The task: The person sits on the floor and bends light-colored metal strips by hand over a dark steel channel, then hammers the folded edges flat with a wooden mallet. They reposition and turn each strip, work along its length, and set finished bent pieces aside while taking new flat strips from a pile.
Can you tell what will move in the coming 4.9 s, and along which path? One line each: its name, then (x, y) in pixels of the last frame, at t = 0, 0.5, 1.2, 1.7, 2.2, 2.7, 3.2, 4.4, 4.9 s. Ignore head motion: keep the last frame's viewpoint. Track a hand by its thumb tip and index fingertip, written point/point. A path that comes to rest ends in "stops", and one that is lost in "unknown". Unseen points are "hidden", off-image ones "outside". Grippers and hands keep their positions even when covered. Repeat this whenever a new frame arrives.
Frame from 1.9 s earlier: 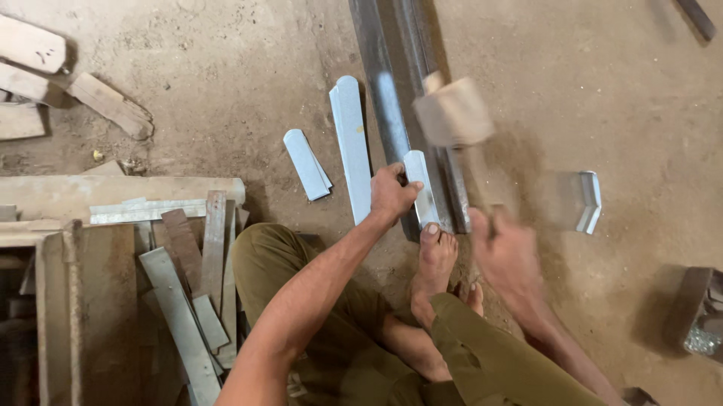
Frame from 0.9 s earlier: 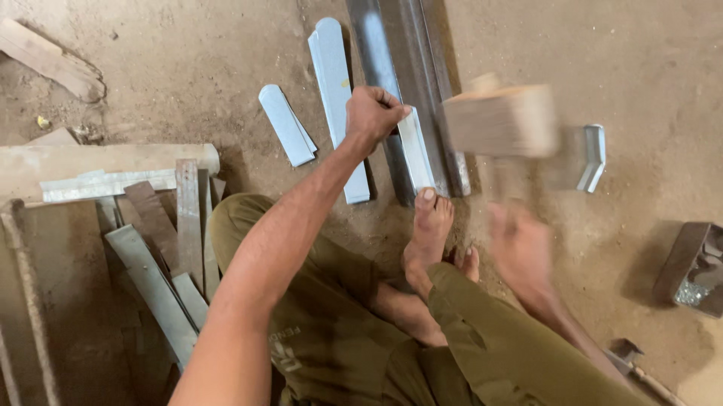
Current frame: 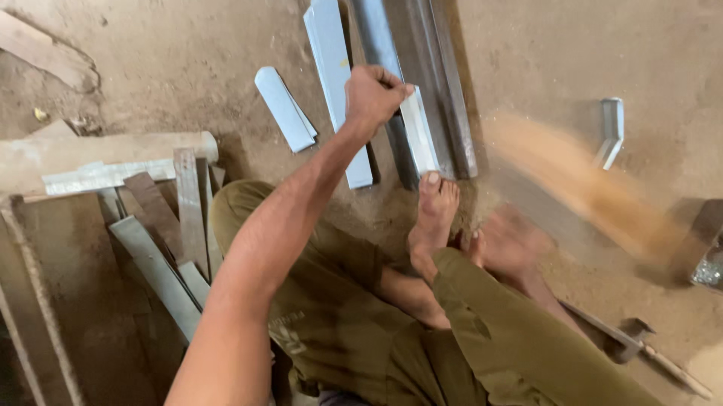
wooden mallet: (576, 197) (568, 140) (547, 132) (586, 113) (432, 85) (508, 115) (508, 115) (495, 97) (450, 96)
creased short metal strip: (419, 131) (419, 126) (412, 107) (406, 107) (409, 116) (430, 150) (426, 149) (371, 126) (377, 124)
left hand: (411, 89)/(398, 94) (420, 102)/(404, 105) (412, 86)/(393, 92) (416, 127)/(402, 119) (416, 126)/(403, 122) (429, 158)/(424, 147) (419, 141)/(422, 132) (376, 125)/(391, 107) (378, 125)/(393, 106)
right hand: (466, 201)/(479, 209) (532, 210)/(525, 226) (514, 202)/(510, 209) (482, 164)/(480, 173) (456, 152)/(469, 158) (437, 175)/(439, 142) (412, 141)/(406, 123) (490, 184)/(482, 187) (467, 179)/(454, 171)

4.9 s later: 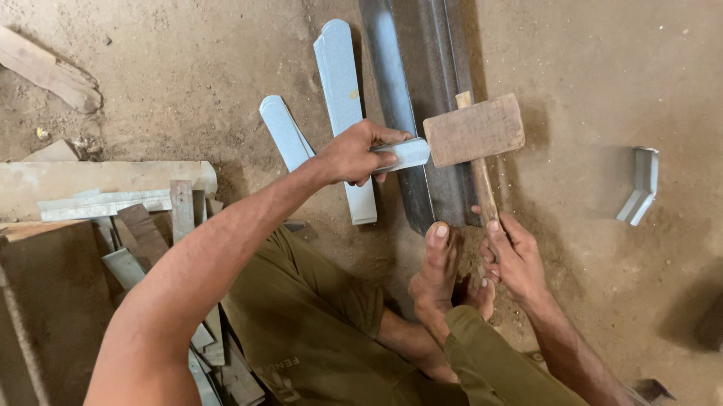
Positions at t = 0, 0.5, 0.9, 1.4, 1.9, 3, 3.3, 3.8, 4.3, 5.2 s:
wooden mallet: (476, 138) (464, 178) (520, 174) (627, 101) (679, 170) (570, 136) (570, 136) (570, 136) (501, 151) (441, 178)
creased short metal strip: (392, 157) (394, 158) (398, 157) (400, 158) (400, 159) (440, 176) (437, 143) (437, 143) (434, 144) (456, 138)
left hand: (393, 158)/(410, 138) (396, 159)/(417, 138) (398, 159)/(418, 136) (400, 160)/(420, 138) (402, 159)/(420, 138) (406, 182)/(409, 183) (413, 150)/(411, 135) (410, 150)/(413, 134) (412, 149)/(415, 133) (414, 149)/(413, 142)
right hand: (490, 222)/(476, 211) (502, 245)/(507, 240) (508, 231)/(510, 228) (553, 225)/(536, 240) (572, 232)/(533, 235) (486, 165)/(478, 170) (480, 124)/(473, 128) (531, 193)/(569, 178) (509, 250)/(517, 242) (486, 237)/(507, 220)

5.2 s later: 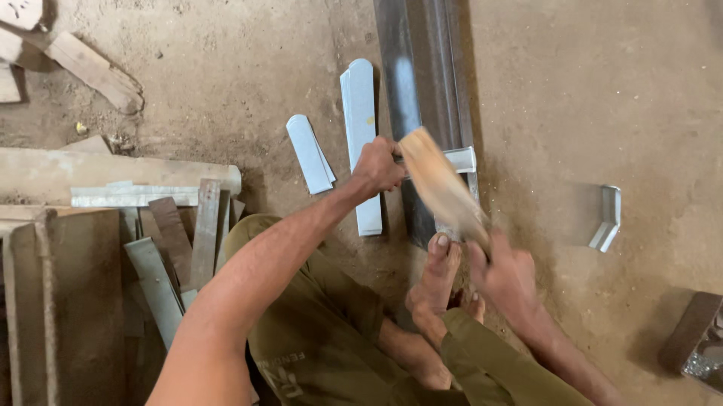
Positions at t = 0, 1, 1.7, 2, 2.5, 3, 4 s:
wooden mallet: (441, 186) (624, 117) outside (584, 102) (566, 174) (540, 172) (540, 172)
creased short metal strip: (445, 162) (437, 165) (437, 164) (439, 165) (432, 174) (449, 185) (426, 183)
left hand: (408, 168)/(408, 163) (412, 168)/(411, 159) (415, 169)/(416, 165) (422, 166)/(417, 156) (410, 172)/(401, 178) (443, 169)/(435, 129) (407, 184)/(403, 193)
right hand: (470, 244)/(488, 231) (590, 257)/(559, 255) (688, 295)/(624, 295) (562, 211)/(550, 234) (551, 235)/(554, 243) (446, 196)/(447, 191) (471, 174)/(471, 168)

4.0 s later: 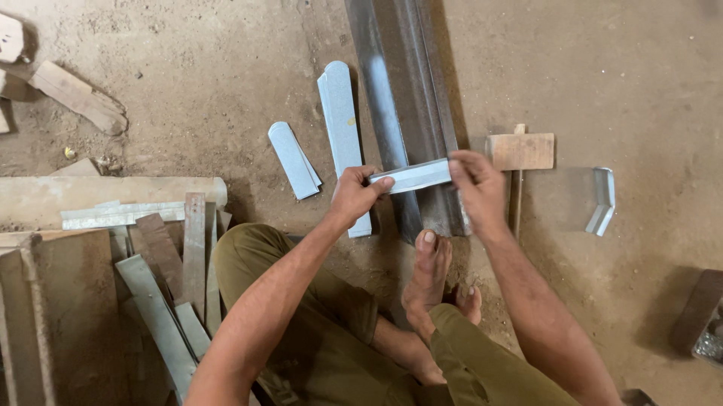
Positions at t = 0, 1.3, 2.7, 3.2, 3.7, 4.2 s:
wooden mallet: (520, 158) (428, 158) (525, 166) (498, 186) stops
creased short metal strip: (411, 177) (409, 167) (394, 178) (432, 184) (417, 184) (426, 184)
left hand: (392, 179)/(389, 189) (394, 172)/(389, 173) (383, 178)/(381, 185) (401, 185)/(379, 148) (388, 188)/(381, 199) (395, 191)/(393, 196)
right hand: (454, 165)/(455, 158) (464, 241)/(481, 240) (513, 228)/(518, 238) (423, 193)/(428, 168) (447, 173)/(436, 186) (457, 170)/(445, 186)

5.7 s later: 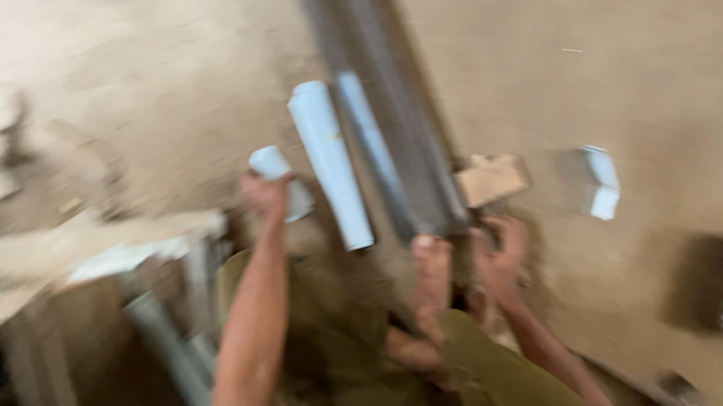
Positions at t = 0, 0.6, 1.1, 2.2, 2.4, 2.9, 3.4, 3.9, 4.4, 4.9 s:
bunch of short flat metal strips: (282, 183) (279, 182) (279, 185) (375, 214) (373, 215) (367, 215) (322, 205) (308, 209) (374, 214) (369, 215)
left hand: (296, 169)/(258, 167) (289, 174)/(260, 171) (288, 170)/(261, 167) (390, 214)/(388, 161) (388, 215)/(387, 162) (385, 212)/(383, 163) (325, 200)/(305, 160) (324, 189)/(315, 151) (393, 212)/(389, 162) (382, 210)/(380, 163)
right hand: (477, 231)/(488, 223) (486, 229)/(496, 221) (485, 225)/(494, 217) (395, 259)/(395, 233) (393, 259)/(393, 232) (388, 260)/(388, 230) (360, 230)/(357, 221) (349, 240)/(346, 223) (391, 260)/(390, 231) (388, 257)/(385, 228)

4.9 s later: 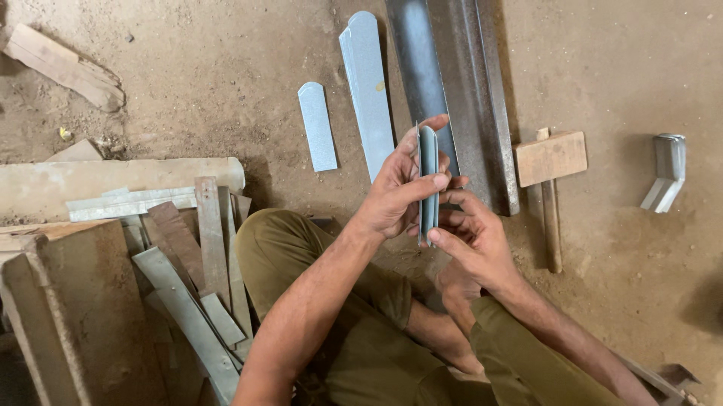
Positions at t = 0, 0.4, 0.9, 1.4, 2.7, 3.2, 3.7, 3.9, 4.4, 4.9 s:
wooden mallet: (549, 165) (549, 165) (549, 165) (549, 165) (594, 184) (659, 272) (635, 149) (585, 202) (499, 150) (561, 182)
bunch of short flat metal strips: (428, 184) (496, 237) (460, 160) (426, 138) (434, 140) (436, 140) (444, 167) (445, 180) stops
left hand: (441, 179)/(439, 121) (509, 255)/(510, 235) (470, 169)/(452, 123) (419, 115)/(406, 86) (433, 168)/(430, 134) (438, 170)/(432, 135) (444, 196)/(437, 164) (450, 210)/(439, 180) (443, 158)/(442, 157) (443, 156)/(440, 153)
right hand: (432, 230)/(431, 198) (466, 230)/(470, 195) (464, 217)/(458, 196) (460, 177)/(462, 167) (562, 269)/(551, 265) (517, 253)/(515, 242) (541, 226)/(534, 216) (510, 190)/(503, 183) (514, 214)/(501, 235) (533, 230)/(538, 223)

